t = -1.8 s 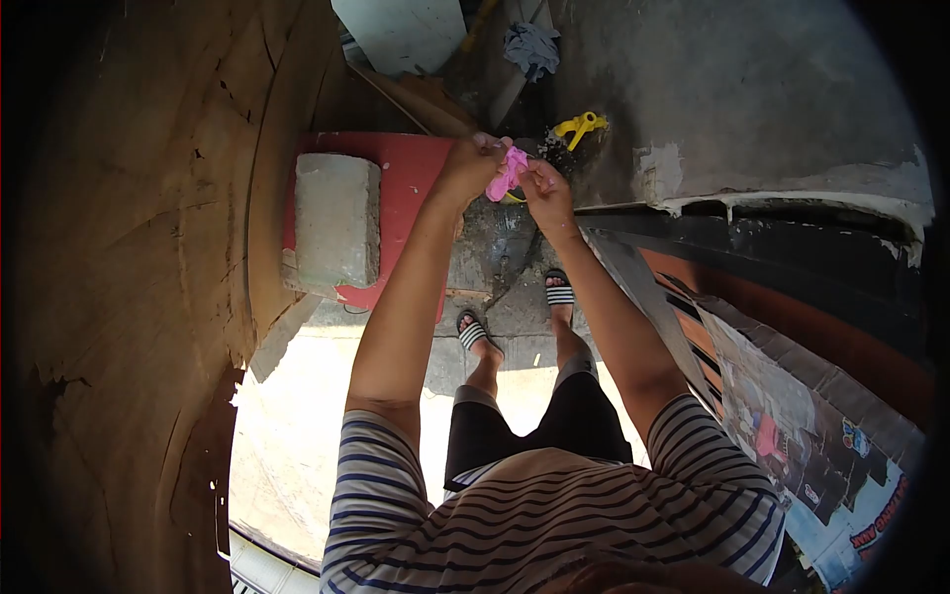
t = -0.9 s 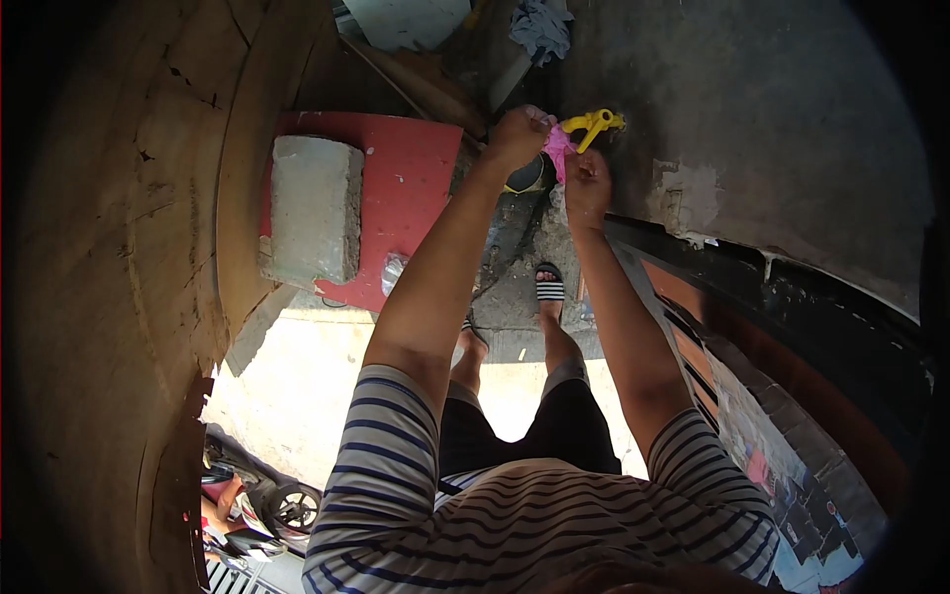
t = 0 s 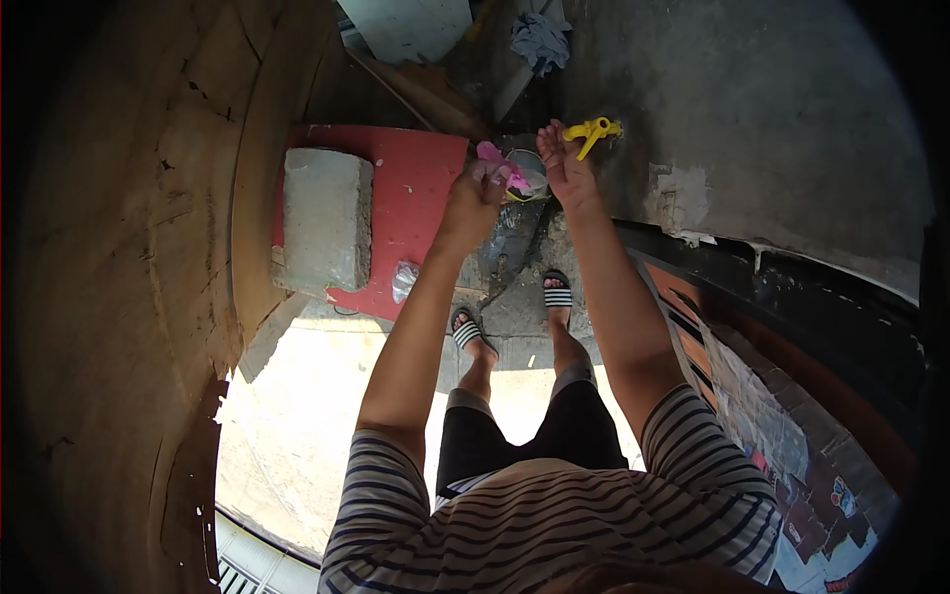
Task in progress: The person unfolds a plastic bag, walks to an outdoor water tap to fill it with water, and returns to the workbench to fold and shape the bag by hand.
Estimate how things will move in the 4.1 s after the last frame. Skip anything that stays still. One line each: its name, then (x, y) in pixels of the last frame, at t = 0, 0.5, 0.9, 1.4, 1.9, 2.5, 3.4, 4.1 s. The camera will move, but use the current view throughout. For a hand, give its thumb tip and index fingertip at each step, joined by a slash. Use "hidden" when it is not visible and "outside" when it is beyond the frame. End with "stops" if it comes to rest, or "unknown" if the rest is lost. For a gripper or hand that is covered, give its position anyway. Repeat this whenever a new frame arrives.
pink-stained plastic bag: (506, 171) (467, 262) (430, 310) (409, 387) (407, 427) (360, 458) (634, 589) outside
yellow tap handle: (591, 140) (591, 140) (591, 140) (580, 137) (570, 134) (601, 144) stops
left hand: (506, 172)/(505, 178) (436, 264)/(442, 269) (413, 319)/(420, 321) (375, 394)/(387, 394) (377, 437)/(386, 432) (344, 457)/(349, 442) (639, 584)/(632, 574) outside
right hand: (561, 122)/(559, 120) (555, 105)/(543, 121) (557, 140)/(549, 136) (583, 105)/(612, 119) (573, 114)/(583, 111) (454, 344)/(432, 326) outside outside

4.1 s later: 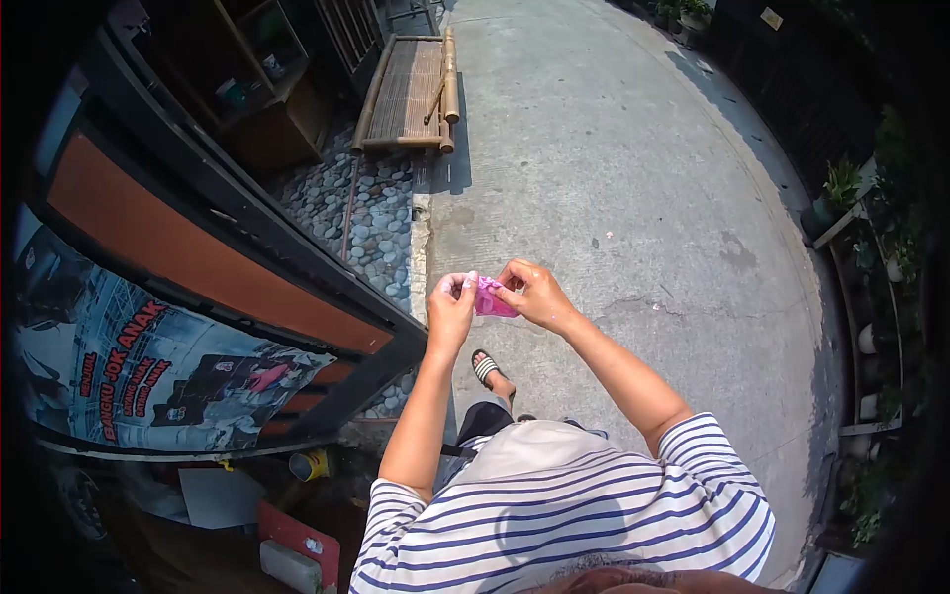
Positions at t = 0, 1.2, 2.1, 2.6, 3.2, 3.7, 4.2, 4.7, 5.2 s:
pink-stained plastic bag: (493, 298) (358, 105) (238, 104) (198, 122) (172, 121) (163, 130) (152, 147) (155, 139) (163, 131)
left hand: (473, 273)/(475, 283) (351, 115)/(339, 112) (234, 107)/(234, 106) (193, 117)/(194, 118) (169, 120)/(171, 120) (163, 138)/(165, 138) (155, 152)/(155, 152) (157, 143)/(157, 144) (160, 135)/(166, 131)
right hand: (498, 291)/(503, 286) (356, 95)/(359, 96) (237, 99)/(236, 101) (196, 115)/(197, 117) (171, 118)/(170, 117) (160, 126)/(161, 126) (149, 143)/(149, 142) (153, 133)/(154, 132) (162, 128)/(162, 127)

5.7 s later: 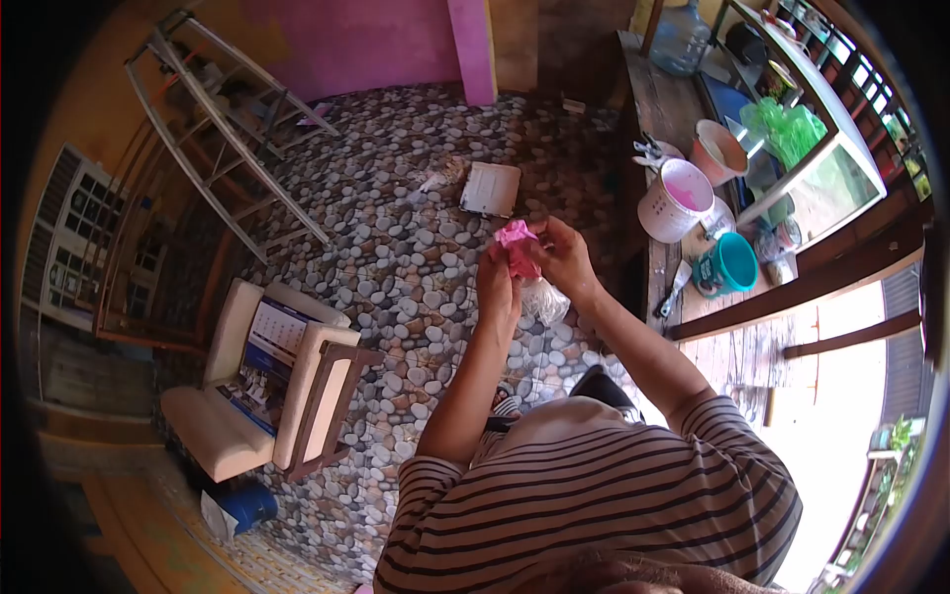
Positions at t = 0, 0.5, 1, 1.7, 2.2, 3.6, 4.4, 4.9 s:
pink-stained plastic bag: (518, 251) (559, 166) (625, 135) (669, 126) (696, 162) (721, 162) (727, 200) (722, 213)
left hand: (497, 241)/(511, 233) (550, 162)/(561, 159) (618, 133)/(622, 134) (667, 122)/(669, 124) (704, 151)/(709, 153) (724, 162)/(727, 169) (731, 196)/(734, 205) (726, 207)/(728, 218)
right hand: (527, 244)/(525, 232) (567, 160)/(569, 158) (638, 139)/(638, 137) (674, 123)/(678, 128) (703, 157)/(704, 171) (719, 164)/(723, 168) (714, 202)/(714, 207) (714, 220)/(707, 227)

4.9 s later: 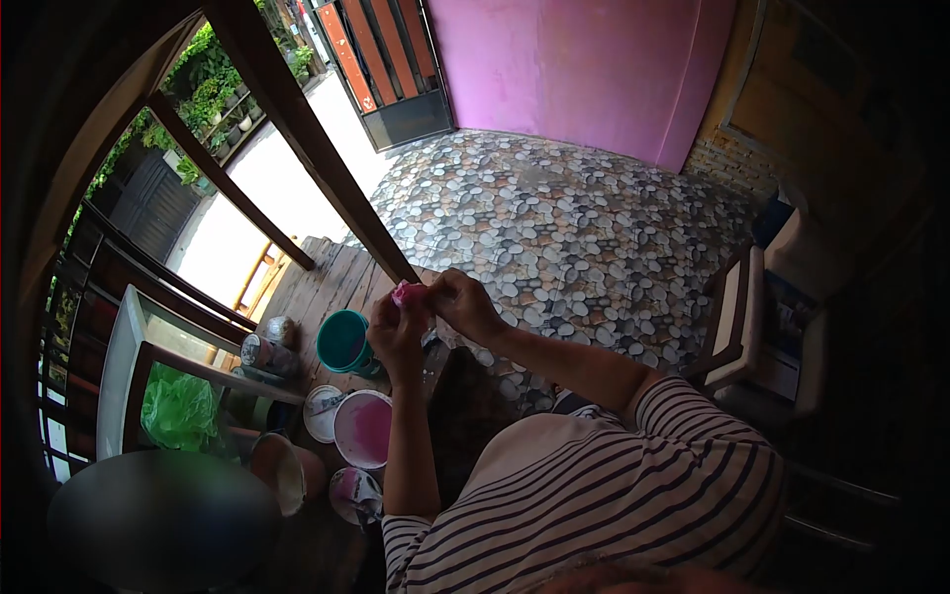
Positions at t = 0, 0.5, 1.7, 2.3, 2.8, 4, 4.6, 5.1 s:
pink-stained plastic bag: (410, 300) (426, 289) (458, 292) (455, 294) (441, 297) (440, 296) (433, 300) (432, 297)
left hand: (408, 295)/(408, 291) (425, 281)/(424, 279) (450, 285)/(451, 282) (450, 288)/(449, 287) (437, 289)/(436, 284) (433, 292)/(427, 282) (426, 309)/(423, 302) (416, 314)/(409, 302)
right hand: (424, 297)/(434, 297) (441, 288)/(443, 290) (468, 297)/(470, 296) (471, 286)/(468, 282) (454, 317)/(455, 294) (450, 298)/(444, 292) (434, 293)/(434, 292) (438, 288)/(440, 288)

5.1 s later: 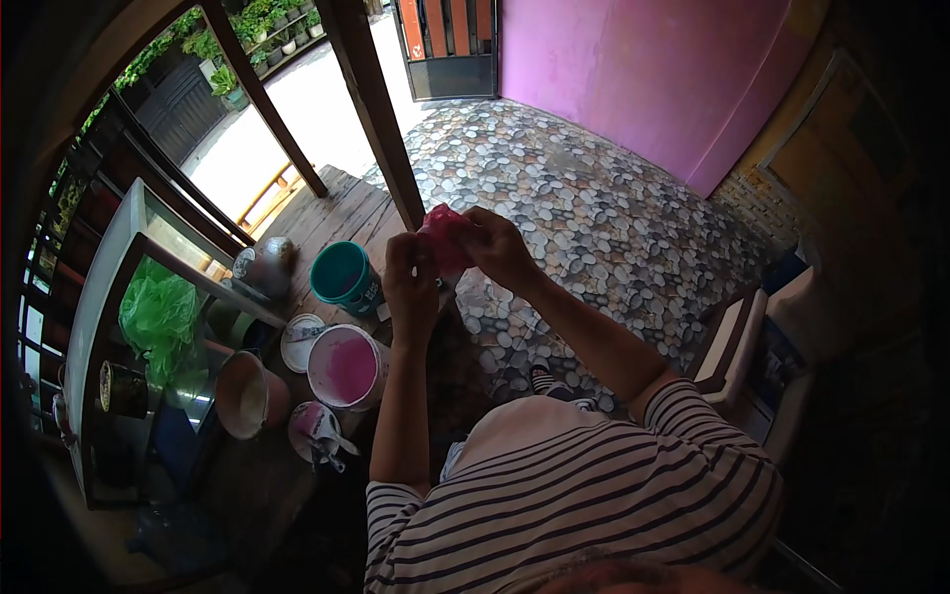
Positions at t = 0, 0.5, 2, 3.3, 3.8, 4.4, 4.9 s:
pink-stained plastic bag: (445, 241) (444, 238) (426, 239) (389, 271) (392, 282) (390, 291) (390, 294)
left hand: (425, 253)/(421, 240) (435, 242)/(433, 241) (426, 258)/(430, 249) (374, 268)/(372, 251) (367, 276)/(368, 267) (365, 286)/(367, 279) (371, 285)/(368, 277)
right hand: (453, 232)/(455, 234) (454, 233)/(456, 234) (434, 217)/(443, 222) (396, 250)/(397, 243) (398, 262)/(396, 251) (391, 271)/(387, 261) (389, 277)/(386, 269)

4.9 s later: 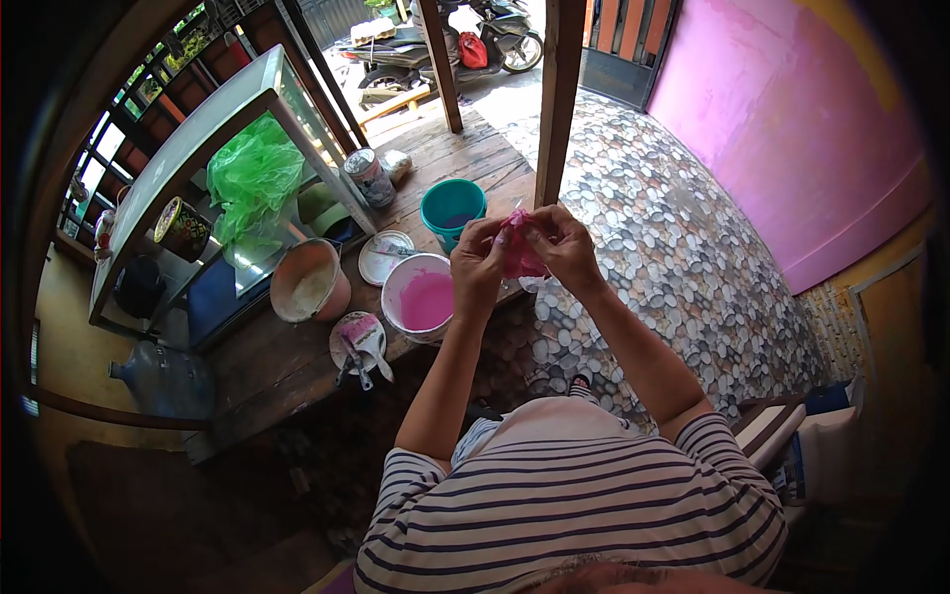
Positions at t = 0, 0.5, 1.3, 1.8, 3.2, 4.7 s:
pink-stained plastic bag: (520, 247) (515, 241) (480, 256) (446, 274) (467, 268) (447, 270)
left hand: (507, 229)/(505, 221) (498, 224)/(495, 218) (460, 241)/(462, 235) (429, 261)/(428, 258) (449, 265)/(453, 253) (423, 258)/(426, 248)
right hand: (525, 231)/(524, 222) (523, 225)/(521, 214) (481, 242)/(476, 233) (447, 260)/(439, 253) (471, 246)/(465, 242) (458, 253)/(451, 238)

